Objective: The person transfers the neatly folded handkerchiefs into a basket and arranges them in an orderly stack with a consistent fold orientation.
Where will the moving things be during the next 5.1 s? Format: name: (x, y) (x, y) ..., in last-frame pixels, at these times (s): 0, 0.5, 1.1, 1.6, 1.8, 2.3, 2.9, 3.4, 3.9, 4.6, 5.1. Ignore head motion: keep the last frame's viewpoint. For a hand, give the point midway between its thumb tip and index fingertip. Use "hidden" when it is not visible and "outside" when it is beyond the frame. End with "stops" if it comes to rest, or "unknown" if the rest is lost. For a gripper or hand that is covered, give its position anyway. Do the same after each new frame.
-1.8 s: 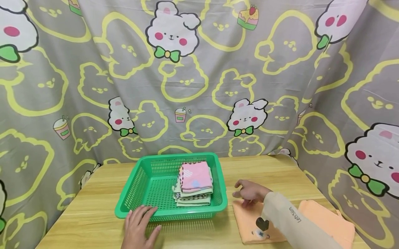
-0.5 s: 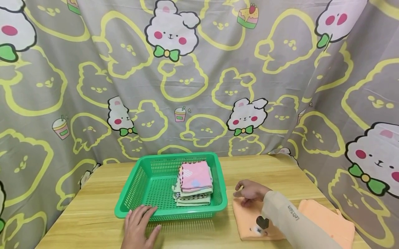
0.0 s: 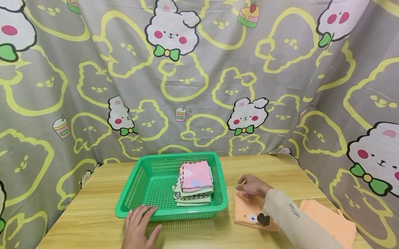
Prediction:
folded orange bear handkerchief: (253, 209) (252, 198) (253, 197) (255, 198) (257, 198) (255, 195) (253, 192) (251, 180) (252, 175) (252, 168) (251, 165)
right hand: (239, 188) (244, 183) (248, 191) (257, 189) (262, 189) (270, 191) (263, 181) (260, 171) (259, 165) (259, 158) (257, 155)

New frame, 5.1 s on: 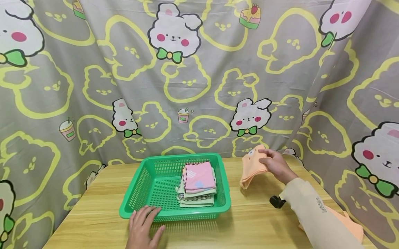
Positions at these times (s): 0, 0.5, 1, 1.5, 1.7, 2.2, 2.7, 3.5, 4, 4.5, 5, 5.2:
folded orange bear handkerchief: (254, 166) (253, 162) (251, 159) (250, 155) (248, 155) (245, 153) (243, 152) (237, 151) (236, 150) (233, 150) (230, 150) (228, 151)
right hand: (260, 156) (259, 152) (258, 149) (256, 147) (255, 146) (252, 144) (250, 142) (243, 141) (242, 141) (239, 140) (235, 140) (234, 141)

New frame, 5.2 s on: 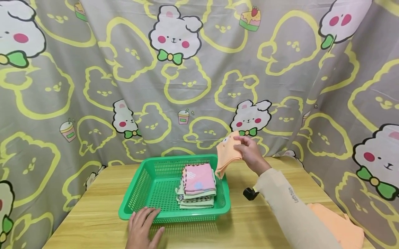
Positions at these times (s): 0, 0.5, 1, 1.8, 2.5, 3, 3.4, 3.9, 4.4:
folded orange bear handkerchief: (228, 152) (225, 153) (222, 154) (216, 155) (210, 153) (205, 153) (204, 153) (201, 154) (199, 155)
right hand: (234, 142) (230, 144) (227, 144) (221, 145) (216, 143) (211, 143) (209, 144) (206, 145) (205, 147)

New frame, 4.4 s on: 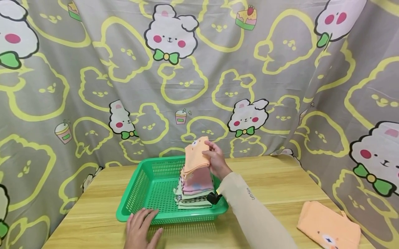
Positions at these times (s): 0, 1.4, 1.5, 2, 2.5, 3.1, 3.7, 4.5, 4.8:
folded orange bear handkerchief: (197, 155) (190, 159) (189, 159) (184, 162) (183, 165) (187, 170) (190, 174) stops
right hand: (203, 147) (196, 152) (196, 152) (191, 155) (189, 159) (192, 162) (198, 165) (203, 166) (203, 167)

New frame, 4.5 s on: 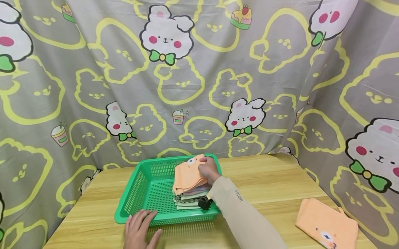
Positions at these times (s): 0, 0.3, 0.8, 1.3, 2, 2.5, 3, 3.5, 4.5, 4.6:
right hand: (201, 166) (201, 167) (201, 169) (203, 173) (203, 171) (201, 173) (201, 177) (202, 171) (215, 152) (220, 151)

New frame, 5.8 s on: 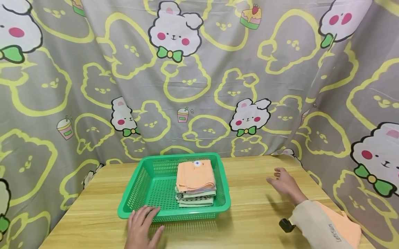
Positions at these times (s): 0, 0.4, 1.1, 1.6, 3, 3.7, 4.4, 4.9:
folded orange bear handkerchief: (342, 222) (342, 222) (342, 222) hidden (274, 197) (277, 196) stops
right hand: (272, 174) (287, 180) (291, 180) unknown

